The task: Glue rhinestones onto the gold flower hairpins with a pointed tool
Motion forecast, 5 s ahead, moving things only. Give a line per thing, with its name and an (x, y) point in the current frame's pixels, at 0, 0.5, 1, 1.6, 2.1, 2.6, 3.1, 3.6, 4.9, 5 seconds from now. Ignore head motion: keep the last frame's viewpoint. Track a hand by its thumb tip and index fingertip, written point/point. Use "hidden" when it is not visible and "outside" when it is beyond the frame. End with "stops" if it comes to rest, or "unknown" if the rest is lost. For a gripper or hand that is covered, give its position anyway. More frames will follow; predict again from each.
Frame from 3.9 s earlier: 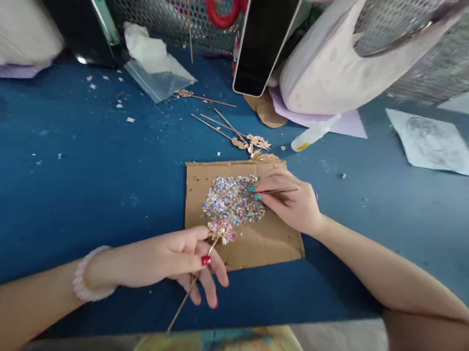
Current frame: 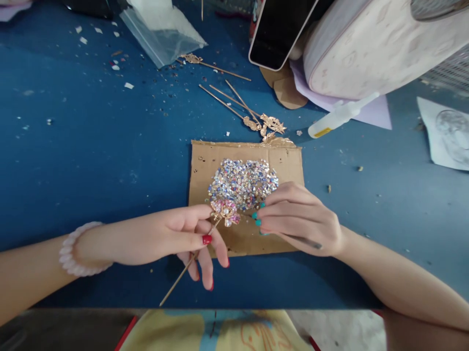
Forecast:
left hand: (218, 239)/(224, 243) (217, 237)/(226, 246) (216, 237)/(227, 242) (217, 235)/(230, 234) (219, 234)/(228, 235) (220, 236)/(228, 237) (219, 234)/(224, 249) (220, 239)/(241, 230) (220, 240)/(240, 234) (220, 237)/(240, 235)
right hand: (263, 227)/(258, 228) (258, 236)/(257, 233) (260, 235)/(257, 233) (259, 235)/(257, 233) (259, 234)/(257, 233) (261, 235)/(258, 236) (269, 233)/(264, 234) (250, 231)/(249, 233) (245, 233)/(246, 234) (246, 233)/(245, 232)

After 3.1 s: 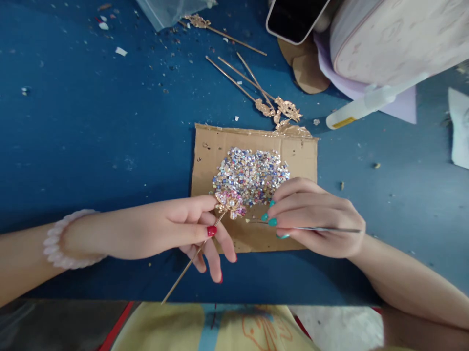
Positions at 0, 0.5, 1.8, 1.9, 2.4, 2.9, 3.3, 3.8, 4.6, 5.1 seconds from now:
metal tweezers: (303, 228) (297, 229) (292, 235) (291, 235) (289, 236) (288, 235) (285, 235) (304, 205) (322, 161) (333, 163)
left hand: (224, 229)/(229, 244) (224, 233)/(247, 225) (225, 235)/(246, 229) (225, 232)/(246, 230) (222, 231)/(247, 232) (223, 231)/(243, 236) (224, 230)/(239, 237) (225, 238)/(237, 234) (226, 238)/(227, 225) (230, 242)/(226, 218)
right hand: (280, 232)/(273, 231) (260, 229)/(259, 230) (254, 230)/(254, 230) (255, 230)/(253, 229) (254, 231)/(251, 230) (252, 230)/(250, 228) (252, 231)/(250, 231) (273, 212)/(269, 206) (311, 161)/(301, 159) (323, 165)/(313, 157)

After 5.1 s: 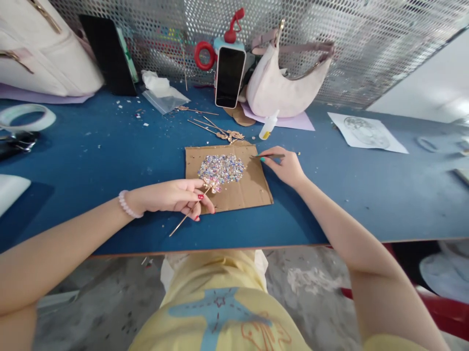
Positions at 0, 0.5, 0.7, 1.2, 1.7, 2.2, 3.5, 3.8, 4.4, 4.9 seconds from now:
metal tweezers: (267, 156) (254, 144) (256, 142) (258, 144) (257, 144) (256, 141) (251, 149) (255, 144) (253, 153) (252, 153)
right hand: (262, 158)/(258, 156) (252, 141)/(253, 144) (252, 142)/(252, 144) (253, 142)/(254, 144) (255, 137)/(255, 146) (251, 139)/(254, 144) (249, 148)/(246, 152) (253, 143)/(249, 145) (251, 153)/(244, 155) (252, 155)/(242, 153)

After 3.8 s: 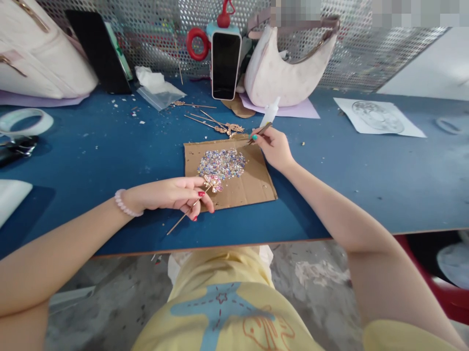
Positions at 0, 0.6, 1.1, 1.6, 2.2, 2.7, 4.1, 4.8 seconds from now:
gold hairpin with pink rhinestone flower: (201, 196) (201, 197) (200, 197) (195, 191) (190, 180) (190, 182) (193, 178) (180, 155)
metal tweezers: (255, 136) (254, 146) (252, 146) (253, 138) (249, 152) (248, 157) (237, 179) (240, 177)
left hand: (209, 195)/(207, 195) (211, 196)/(209, 195) (209, 198)/(209, 196) (206, 192)/(204, 190) (199, 175)/(209, 167) (201, 177)/(210, 169) (201, 177)/(210, 172) (188, 157)/(189, 147)
right hand: (253, 135)/(249, 137) (251, 146)/(244, 148) (252, 148)/(242, 147) (249, 140)/(245, 138) (245, 149)/(228, 155) (245, 157)/(226, 165) (231, 183)/(230, 190) (234, 179)/(234, 189)

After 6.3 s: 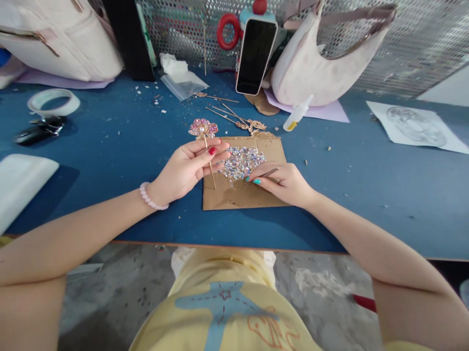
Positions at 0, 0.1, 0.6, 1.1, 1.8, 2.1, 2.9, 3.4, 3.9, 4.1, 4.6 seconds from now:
metal tweezers: (262, 175) (262, 176) (261, 179) (257, 201) (252, 214) (250, 210) (250, 208) (248, 208) (248, 208) (249, 209) (251, 212)
left hand: (219, 151)/(219, 144) (219, 151)/(221, 143) (221, 150)/(223, 142) (220, 152)/(223, 147) (222, 159)/(217, 174) (220, 159)/(212, 176) (221, 157)/(215, 174) (222, 159)/(215, 175) (225, 159)/(216, 175) (226, 160)/(215, 176) (224, 163)/(215, 179)
right hand: (255, 178)/(251, 188) (254, 179)/(252, 188) (253, 181)/(249, 188) (249, 197)/(240, 195) (243, 213)/(246, 211) (238, 213)/(249, 211) (237, 211)/(248, 211) (237, 211)/(247, 211) (237, 211)/(247, 211) (239, 213)/(248, 212) (240, 217)/(249, 216)

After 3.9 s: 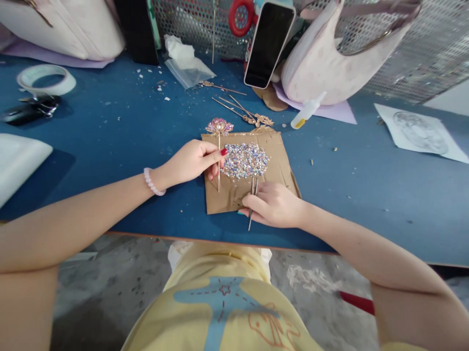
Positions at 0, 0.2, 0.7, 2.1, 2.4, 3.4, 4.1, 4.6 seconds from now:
gold hairpin with pink rhinestone flower: (219, 148) (219, 148) (218, 150) (221, 154) (221, 155) (221, 156) (222, 159) (222, 160)
metal tweezers: (252, 205) (253, 206) (254, 209) (254, 217) (254, 219) (254, 222) (255, 221) (265, 214)
cardboard sheet with rhinestones: (248, 172) (247, 173) (249, 174) (251, 178) (251, 179) (251, 181) stops
left hand: (231, 153)/(220, 169) (232, 154)/(220, 170) (231, 157)/(219, 173) (228, 166)/(217, 178) (228, 167)/(217, 178) (228, 168)/(217, 180) (230, 172)/(217, 184) (228, 175)/(217, 185)
right hand: (241, 207)/(250, 207) (242, 209)/(251, 209) (244, 213)/(252, 213) (242, 216)/(259, 222) (244, 216)/(259, 222) (243, 219)/(258, 225) (243, 221)/(261, 227) (252, 219)/(243, 210)

